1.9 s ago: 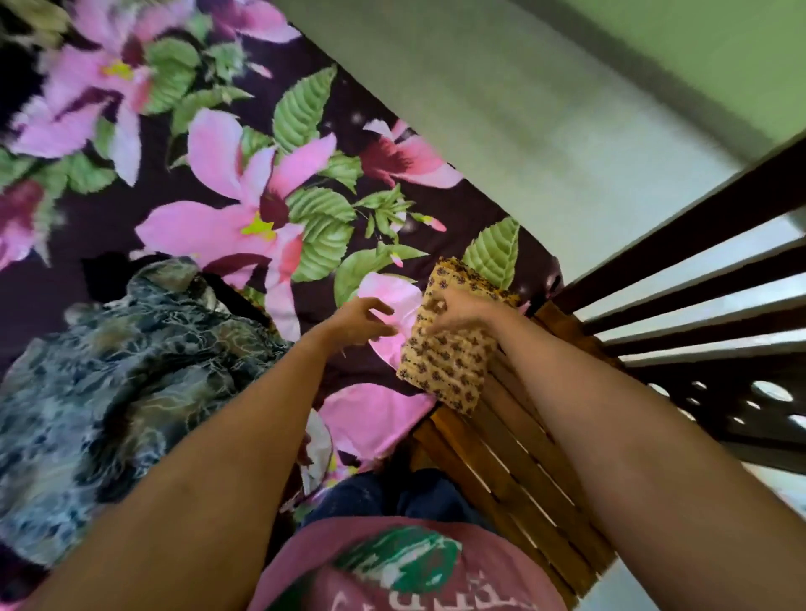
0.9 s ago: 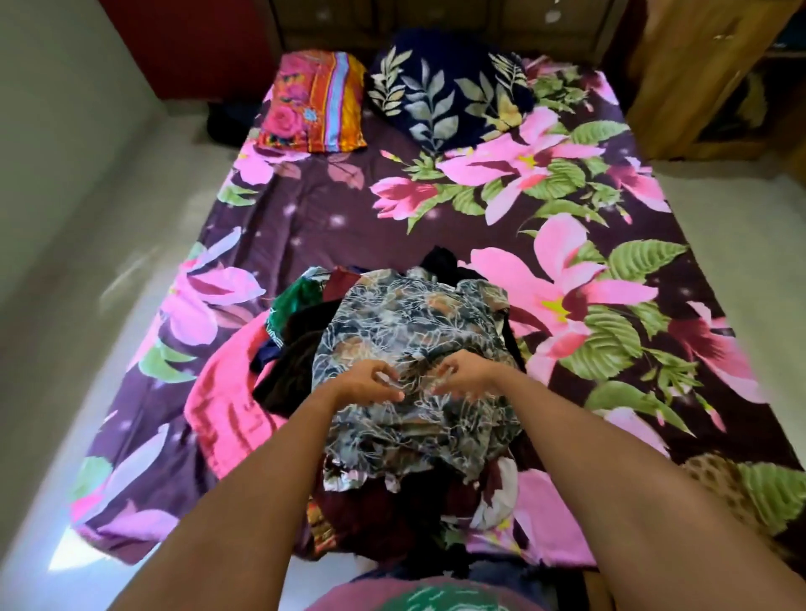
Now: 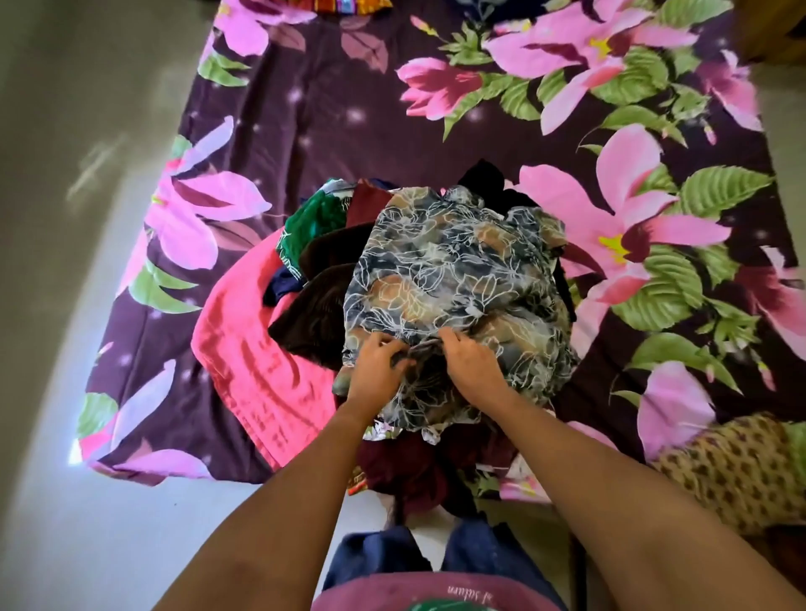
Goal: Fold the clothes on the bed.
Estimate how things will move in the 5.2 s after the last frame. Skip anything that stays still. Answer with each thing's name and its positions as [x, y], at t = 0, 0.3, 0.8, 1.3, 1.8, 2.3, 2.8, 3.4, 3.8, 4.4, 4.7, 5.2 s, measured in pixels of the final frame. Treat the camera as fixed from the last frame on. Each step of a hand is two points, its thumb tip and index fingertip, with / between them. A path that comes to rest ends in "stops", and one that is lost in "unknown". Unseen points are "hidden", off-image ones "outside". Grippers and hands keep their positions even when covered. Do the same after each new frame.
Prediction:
dark grey floral-print garment: [453, 302] [466, 319] [569, 274] [571, 251] [607, 228] [692, 175] [718, 142] [636, 186] [658, 221] [711, 145] [700, 174] [612, 190]
left hand: [408, 361]/[404, 345] [421, 267]/[420, 266] [635, 83]/[622, 49] [570, 39]/[577, 58] [740, 78]/[678, 66] outside unknown
right hand: [454, 346]/[442, 331] [464, 258]/[475, 260] outside [762, 12]/outside outside outside outside outside outside unknown

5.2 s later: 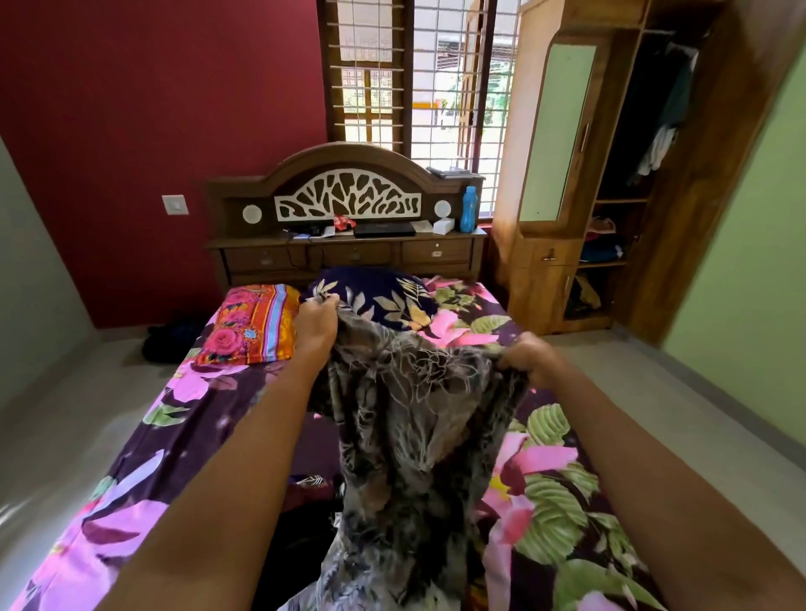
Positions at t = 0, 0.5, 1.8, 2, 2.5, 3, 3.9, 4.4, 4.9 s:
dark grey floral-print garment: [416, 447] [434, 455] [409, 447] [409, 450] [398, 450] [400, 443] [418, 447] [435, 428] [458, 398]
left hand: [336, 297]/[337, 311] [351, 327]/[361, 339] [346, 294]/[353, 289] [353, 297]/[359, 292] [359, 297]/[360, 292] [348, 292]/[356, 288] [319, 321]/[324, 325] [315, 274]/[313, 280] [420, 274]/[442, 303]
right hand: [494, 366]/[499, 369] [495, 354]/[490, 357] [502, 434]/[508, 432] [504, 448]/[507, 451] [479, 429]/[482, 446] [459, 412]/[460, 418] [525, 355]/[516, 355] [562, 295]/[555, 301] [472, 204]/[452, 211]

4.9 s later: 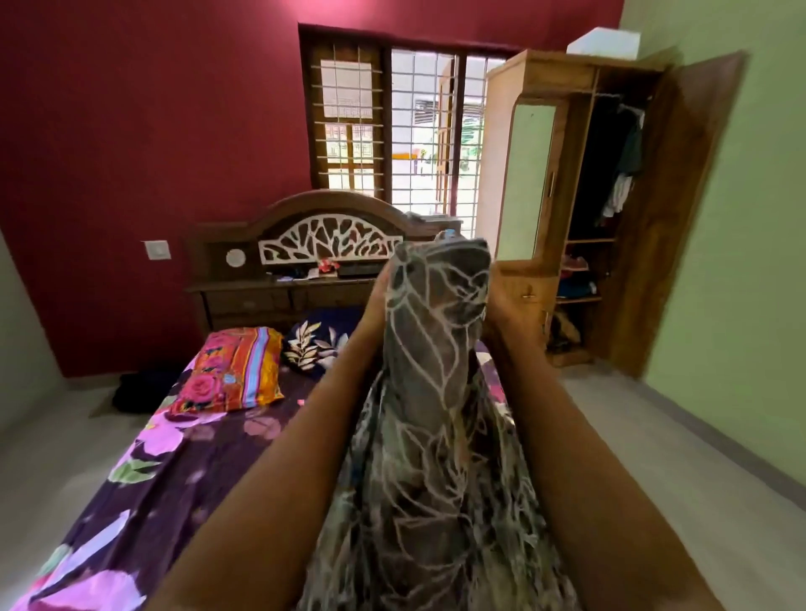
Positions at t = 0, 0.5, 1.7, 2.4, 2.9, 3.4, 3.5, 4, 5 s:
dark grey floral-print garment: [435, 441] [426, 446] [586, 536] [668, 434] [653, 418] [604, 420] [608, 382] [582, 453] outside
left hand: [394, 319]/[415, 347] [425, 297]/[405, 298] [510, 339]/[496, 351] [581, 314]/[589, 315] [599, 294]/[621, 294] [553, 313]/[555, 313] [558, 307]/[559, 306] [523, 475]/[530, 475] outside
right hand: [441, 253]/[423, 259] [463, 280]/[458, 274] [688, 333]/[681, 323] [781, 324]/[768, 322] [772, 300]/[761, 301] [676, 325]/[671, 323] [680, 323]/[675, 318] [655, 521]/[650, 518] outside

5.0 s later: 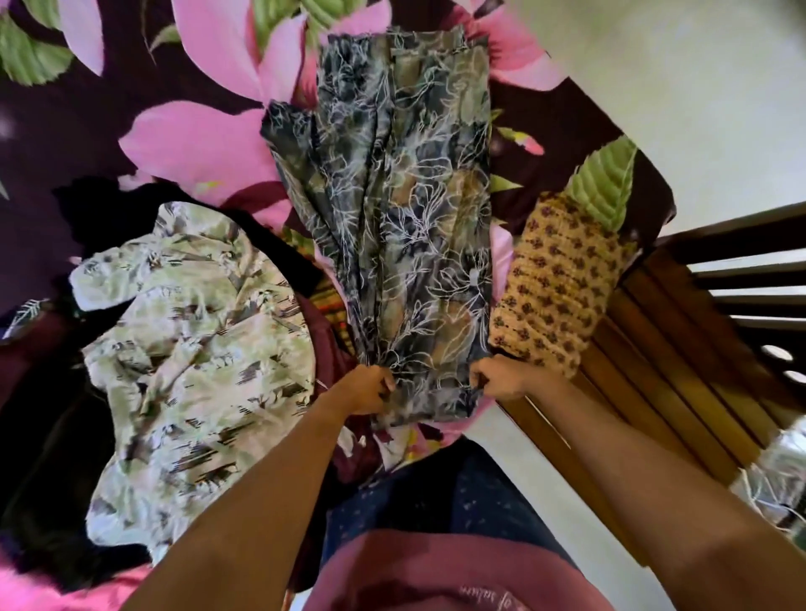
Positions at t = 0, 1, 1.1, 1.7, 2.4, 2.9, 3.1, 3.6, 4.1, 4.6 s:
dark grey floral-print garment: [403, 220] [404, 205] [399, 211] [410, 198] [411, 215] [411, 226] [411, 222] [416, 233] [414, 242] [419, 274]
left hand: [389, 402]/[388, 385] [306, 169]/[294, 177] [299, 159]/[300, 165] [425, 178]/[426, 173] [376, 172]/[375, 161] [381, 219]/[378, 189] [383, 281]/[387, 254] [405, 442]/[409, 397] [388, 409]/[410, 369] [395, 437]/[402, 418]
right hand: [488, 384]/[478, 386] [346, 179]/[339, 172] [348, 179]/[342, 172] [467, 141]/[467, 137] [413, 180]/[418, 167] [416, 208]/[422, 180] [429, 250]/[428, 219] [444, 413]/[447, 377] [473, 399]/[439, 370] [493, 415]/[473, 420]

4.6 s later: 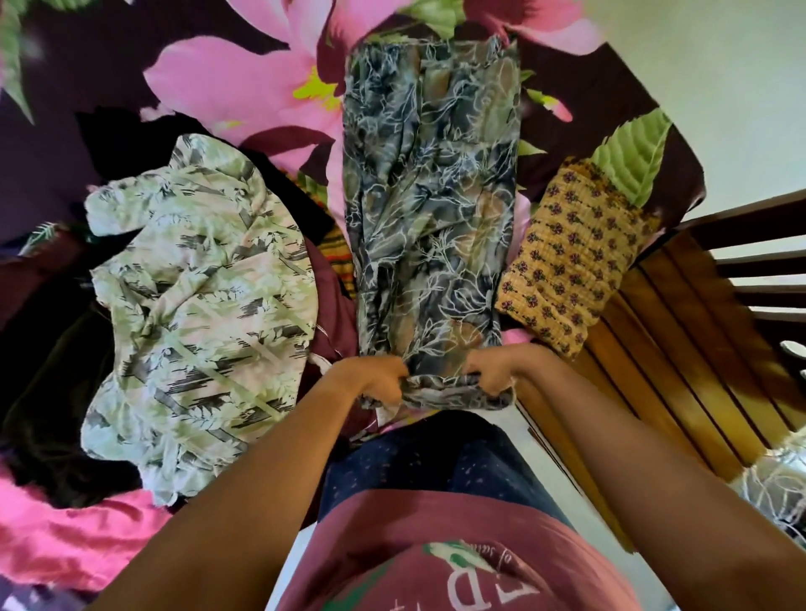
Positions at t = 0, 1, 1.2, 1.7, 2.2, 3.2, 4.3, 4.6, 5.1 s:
dark grey floral-print garment: [431, 227] [432, 178] [433, 175] [434, 179] [433, 210] [429, 205] [423, 195] [421, 198] [403, 215]
left hand: [390, 388]/[399, 373] [403, 329]/[404, 260] [385, 321]/[403, 260] [377, 319]/[407, 275] [379, 256]/[382, 248] [414, 309]/[403, 234] [393, 189]/[385, 182] [427, 223]/[382, 263] [402, 220]/[334, 227]
right hand: [492, 375]/[471, 380] [461, 331]/[446, 268] [472, 313]/[442, 267] [489, 315]/[439, 280] [510, 261]/[490, 255] [453, 309]/[443, 248] [457, 161]/[441, 146] [405, 177]/[400, 133] [405, 199]/[420, 153]

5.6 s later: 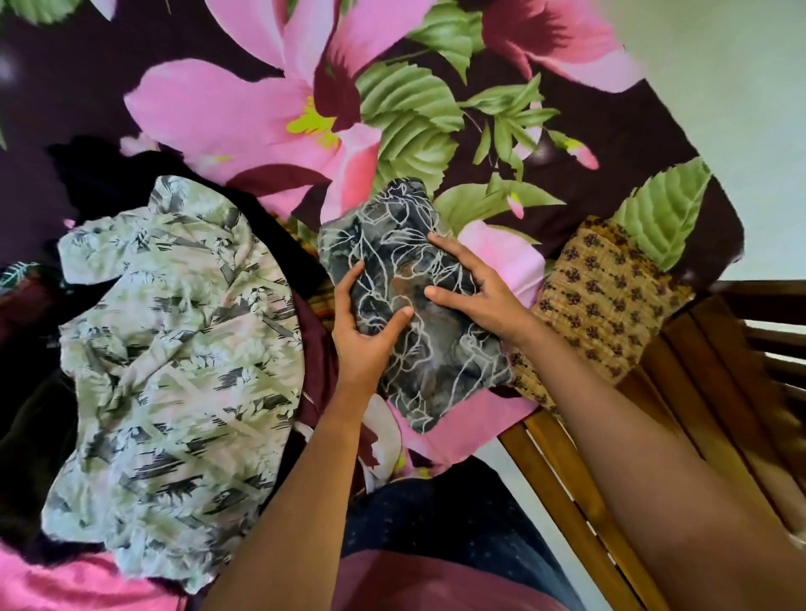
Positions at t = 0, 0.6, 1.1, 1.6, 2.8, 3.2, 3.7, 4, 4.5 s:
dark grey floral-print garment: [413, 302] [660, 346] [620, 336] [601, 354] [601, 354] [601, 354] [601, 354] hidden hidden
white and pale green patterned shirt: [179, 378] [179, 378] [179, 378] [179, 378] [169, 418] [181, 394] [155, 418] [75, 473] outside
left hand: [414, 309]/[370, 265] [639, 366]/[632, 275] [588, 356]/[580, 281] [475, 356]/[456, 321] [44, 562]/[44, 535] [54, 538]/[34, 499] outside outside unknown
right hand: [430, 296]/[432, 242] [660, 361]/[723, 325] [616, 352]/[668, 325] [552, 357]/[546, 301] [70, 538]/[86, 482] [93, 491]/[54, 463] [25, 486]/[50, 472] outside unknown

